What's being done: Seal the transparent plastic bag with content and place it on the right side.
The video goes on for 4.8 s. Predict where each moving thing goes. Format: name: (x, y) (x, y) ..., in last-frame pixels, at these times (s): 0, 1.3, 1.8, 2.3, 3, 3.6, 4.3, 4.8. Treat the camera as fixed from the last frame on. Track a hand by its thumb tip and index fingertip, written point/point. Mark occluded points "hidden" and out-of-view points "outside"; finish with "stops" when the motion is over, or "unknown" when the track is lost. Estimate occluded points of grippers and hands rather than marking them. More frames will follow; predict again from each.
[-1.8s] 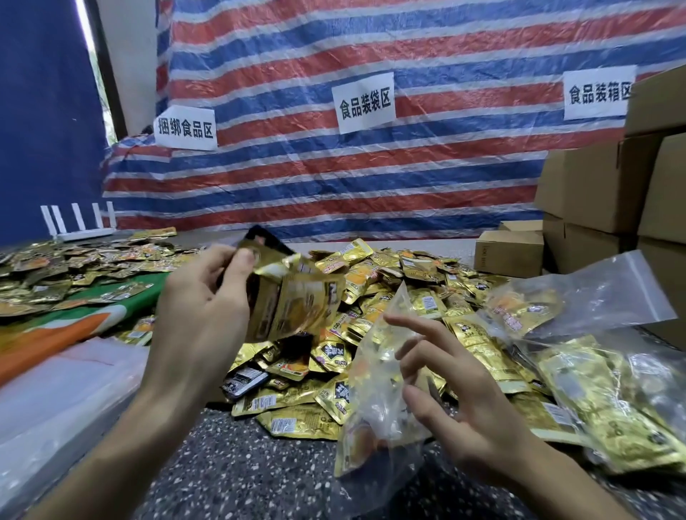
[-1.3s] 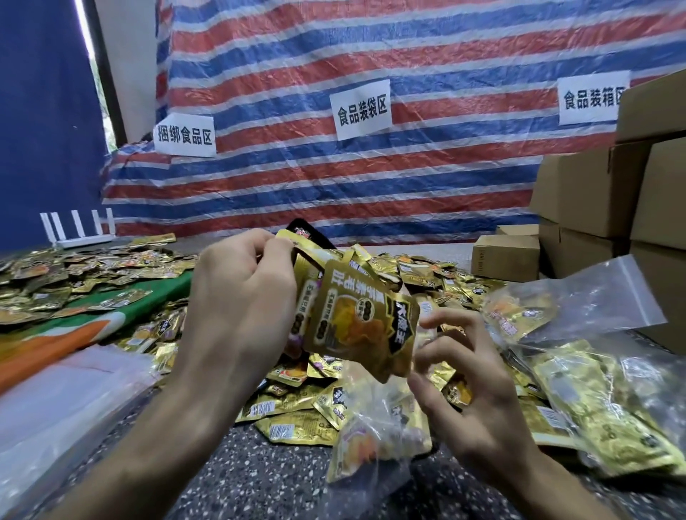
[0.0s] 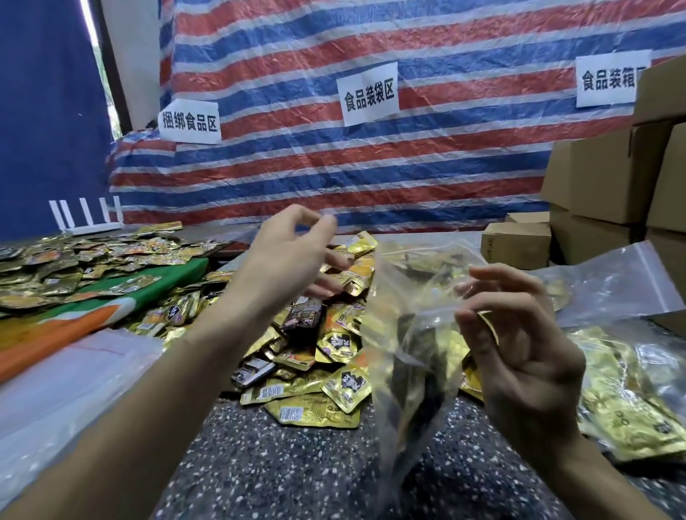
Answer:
clear zip bag: (416, 359) (415, 358) (394, 372) (401, 377) (358, 400) (355, 382) (352, 386) (349, 395)
bunch of yellow and black snack packets: (416, 381) (430, 388) (409, 409) (407, 403) (368, 469) (362, 427) (363, 442) (357, 447)
left hand: (331, 221)/(335, 227) (380, 270)/(380, 286) (359, 295)/(370, 299) (362, 358)/(342, 367) (269, 289)/(256, 251) (295, 278)/(265, 269) (299, 278)/(304, 292) (299, 273)/(299, 294)
right hand: (464, 311)/(462, 303) (464, 325)/(453, 310) (445, 333)/(448, 325) (460, 317)/(457, 310) (468, 300)/(450, 272) (397, 289)/(389, 240) (320, 287)/(316, 294) (308, 279)/(306, 286)

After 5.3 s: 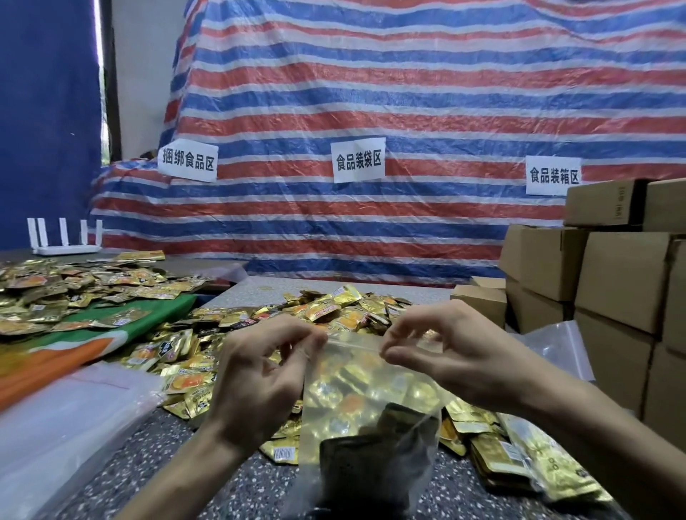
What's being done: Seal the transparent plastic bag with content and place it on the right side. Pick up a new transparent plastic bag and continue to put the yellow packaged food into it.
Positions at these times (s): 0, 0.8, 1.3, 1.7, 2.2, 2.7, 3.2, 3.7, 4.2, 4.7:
clear zip bag: (364, 423) (363, 418) (370, 415) (370, 408) (407, 406) (492, 348) (494, 355) (486, 355) stops
bunch of yellow and black snack packets: (377, 461) (373, 461) (377, 457) (377, 448) (408, 437) (483, 344) (484, 365) hidden hidden hidden
left hand: (321, 333)/(329, 342) (305, 331)/(313, 339) (311, 326)/(317, 339) (351, 311)/(357, 332) (407, 318)/(410, 318) (449, 383)/(454, 380) (446, 397)/(448, 401) (358, 400)/(364, 394) (106, 428)/(83, 412) (82, 390)/(77, 399)
right hand: (379, 353)/(379, 358) (439, 368)/(438, 374) (465, 378)/(464, 386) (421, 465)/(426, 397) (433, 400)/(451, 415) (517, 328)/(521, 330) (498, 340)/(504, 348) (384, 381)/(379, 400) (373, 413)/(365, 426) (376, 407)/(368, 422)

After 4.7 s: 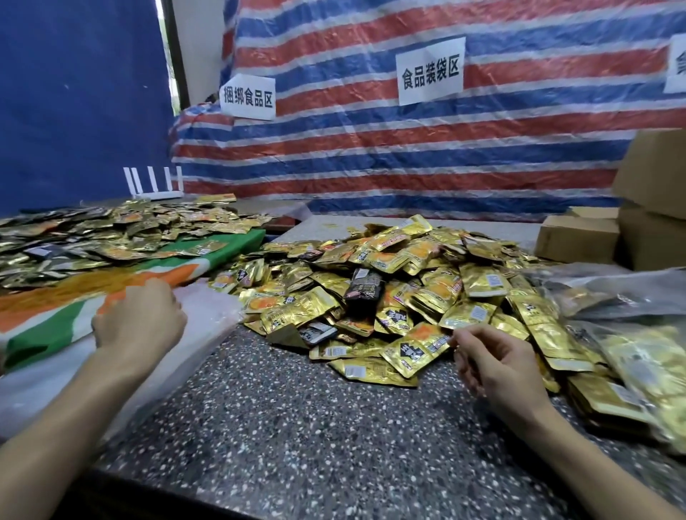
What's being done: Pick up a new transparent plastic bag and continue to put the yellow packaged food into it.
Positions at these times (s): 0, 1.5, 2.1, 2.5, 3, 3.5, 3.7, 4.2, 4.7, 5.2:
clear zip bag with red strip: (188, 332) (445, 301) (468, 334) (448, 362) (424, 343) (427, 334) (414, 338) (406, 322) (400, 345) (409, 356)
yellow snack packet bundle: hidden hidden hidden hidden hidden hidden hidden (457, 284) (435, 350) (476, 346)
left hand: (173, 301)/(171, 309) (395, 268)/(409, 269) (463, 376)/(443, 330) (431, 333)/(430, 355) (379, 301)/(391, 326) (407, 325)/(424, 323) (414, 326)/(406, 326) (406, 327)/(397, 293) (389, 337)/(391, 297) (375, 297)/(386, 293)
right hand: (457, 333)/(447, 348) (466, 316)/(487, 291) (468, 318)/(459, 347) (469, 325)/(481, 362) (454, 338)/(469, 353) (446, 330)/(452, 334) (469, 311)/(458, 304) (467, 291)/(468, 281) (427, 313)/(438, 327) (438, 297)/(454, 313)

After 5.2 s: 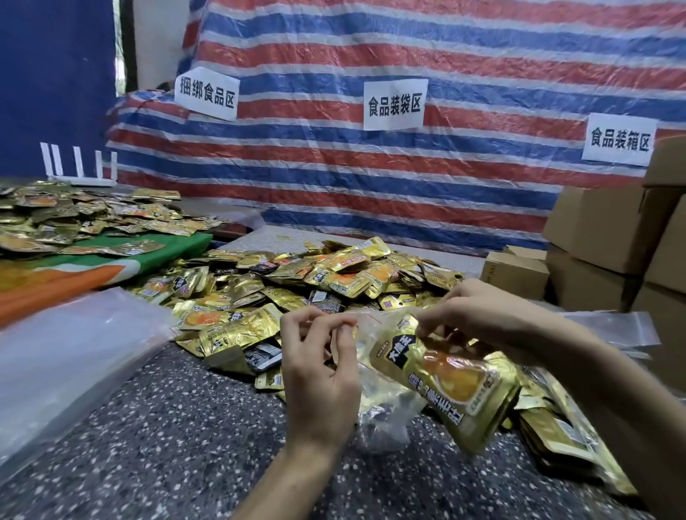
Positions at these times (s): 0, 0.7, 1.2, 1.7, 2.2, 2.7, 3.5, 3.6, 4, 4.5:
clear zip bag with red strip: (377, 391) (388, 385) (379, 365) (372, 336) (347, 342) (342, 340) (344, 342) (343, 342) (348, 337) (349, 344)
yellow snack packet bundle: (445, 381) (410, 295) (360, 291) (366, 320) (346, 366) (346, 368) (347, 366) (344, 367) (323, 372) (325, 375)
yellow snack packet bundle: hidden hidden hidden hidden hidden hidden (414, 250) (400, 264) (351, 354) (352, 357)
left hand: (343, 322)/(356, 318) (350, 271)/(379, 276) (336, 278)/(362, 288) (325, 267)/(352, 269) (327, 263)/(360, 265) (321, 258)/(350, 261) (323, 259)/(352, 264) (326, 259)/(356, 263) (336, 257)/(374, 263) (341, 265)/(360, 282)
right hand: (409, 325)/(422, 344) (407, 304)/(404, 312) (418, 309)/(406, 302) (420, 276)/(411, 269) (394, 372)/(390, 318) (411, 312)/(402, 318) (456, 233)/(432, 237) (438, 242)/(423, 248) (367, 264)/(358, 279) (413, 309)/(359, 295)

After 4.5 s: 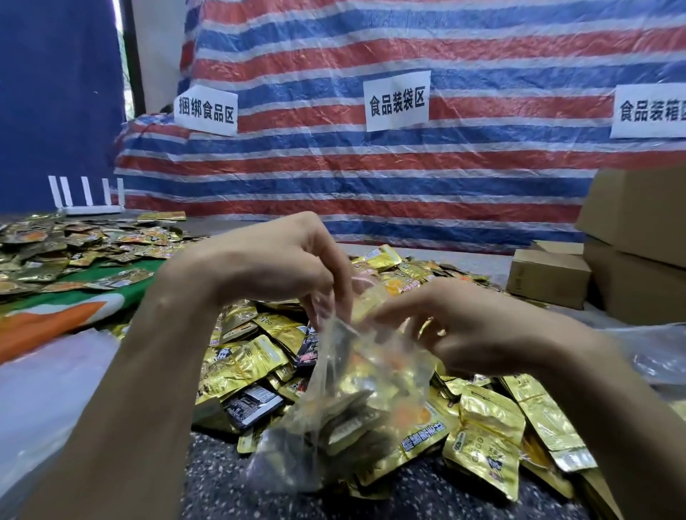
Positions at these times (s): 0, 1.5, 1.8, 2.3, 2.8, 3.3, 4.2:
clear zip bag with red strip: (343, 402) (450, 398) (438, 392) (448, 382) (448, 381) (460, 395) (449, 392)
yellow snack packet bundle: (311, 450) (428, 475) (410, 456) (431, 455) (432, 459) (427, 461) (413, 458)
yellow snack packet bundle: (348, 420) (413, 409) (398, 400) (413, 401) (415, 394) (443, 407) (444, 409)
left hand: (327, 296)/(349, 322) (372, 313)/(397, 266) (367, 306)/(360, 301) (368, 298)/(364, 291) (394, 290)/(383, 296) (400, 290)/(400, 298) (409, 289)/(386, 308)
right hand: (428, 343)/(355, 331) (582, 335)/(536, 308) (570, 321)/(524, 309) (597, 301)/(541, 273) (509, 300)/(486, 260) (418, 287)/(406, 291) (426, 303)/(429, 306)

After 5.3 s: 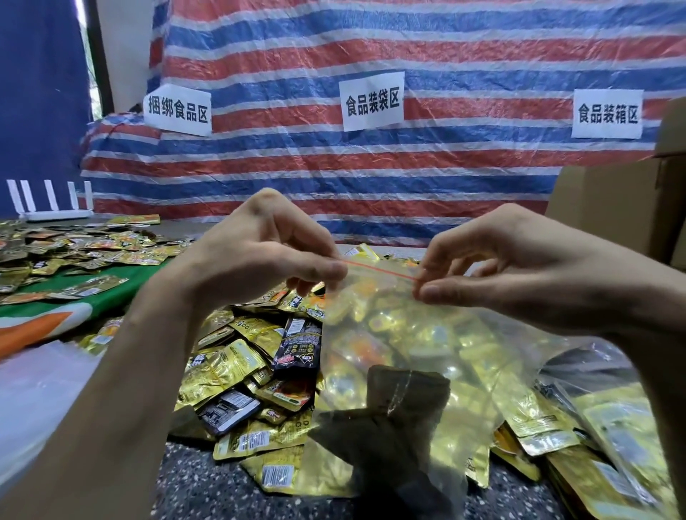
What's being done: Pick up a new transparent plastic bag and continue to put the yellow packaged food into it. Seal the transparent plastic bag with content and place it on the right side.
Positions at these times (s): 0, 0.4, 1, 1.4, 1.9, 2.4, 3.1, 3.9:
clear zip bag with red strip: (402, 391) (411, 382) (408, 377) (410, 376) (422, 376) (445, 385) (504, 322) (561, 342)
yellow snack packet bundle: (370, 452) (372, 445) (367, 443) (368, 443) (374, 442) (383, 445) (452, 362) hidden
yellow snack packet bundle: (409, 405) (410, 402) (406, 399) (407, 399) (417, 399) (443, 407) (519, 354) hidden
left hand: (347, 274)/(345, 282) (332, 269)/(330, 282) (323, 273)/(323, 282) (320, 267)/(322, 279) (335, 264)/(332, 281) (373, 271)/(360, 289) (467, 281)/(466, 256) (440, 288)/(439, 286)
right hand: (414, 297)/(411, 306) (457, 302)/(446, 309) (517, 306)/(489, 311) (521, 291)/(513, 311) (544, 301)/(533, 319) (484, 314)/(488, 320) (520, 282)/(505, 294) (499, 314)/(477, 254)

